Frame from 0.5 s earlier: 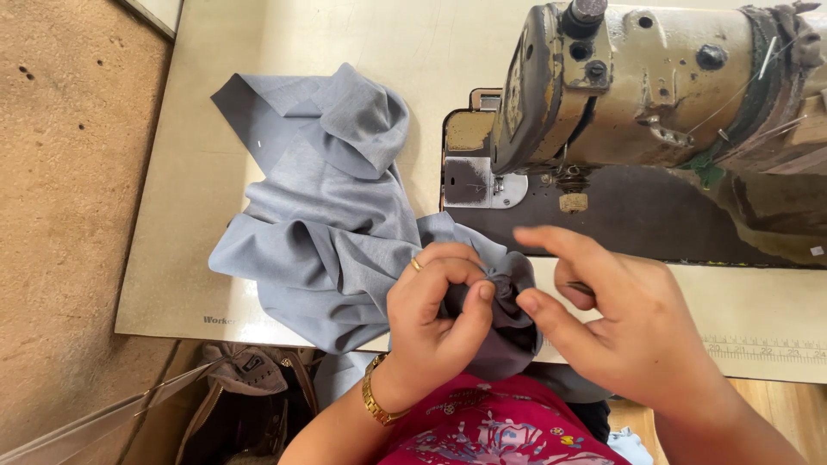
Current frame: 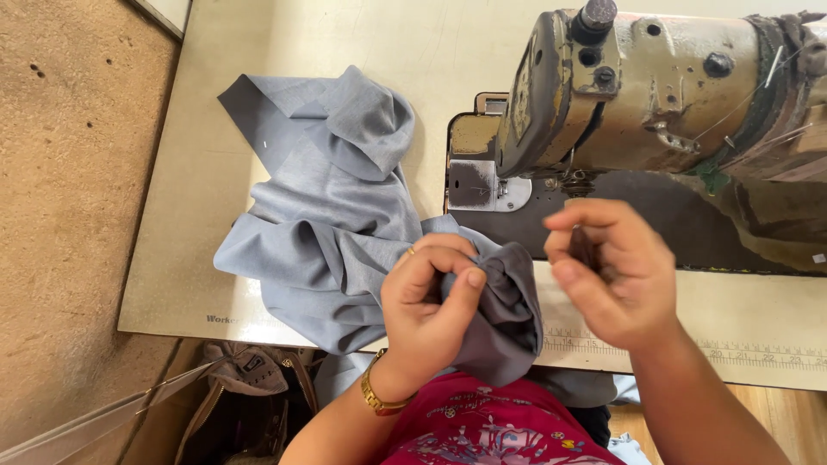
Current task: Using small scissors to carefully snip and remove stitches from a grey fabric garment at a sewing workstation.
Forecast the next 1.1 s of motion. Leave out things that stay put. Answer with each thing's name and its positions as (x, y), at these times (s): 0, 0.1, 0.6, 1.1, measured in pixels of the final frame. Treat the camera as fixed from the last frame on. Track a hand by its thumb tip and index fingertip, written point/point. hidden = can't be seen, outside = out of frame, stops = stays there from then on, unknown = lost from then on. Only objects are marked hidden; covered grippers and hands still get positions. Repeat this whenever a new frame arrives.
black-handled scissors: (584, 251) (584, 242) (701, 337) (702, 345)
right hand: (553, 258)/(548, 233) (568, 250)/(551, 231) (549, 286)/(524, 259) (549, 289)/(522, 259)

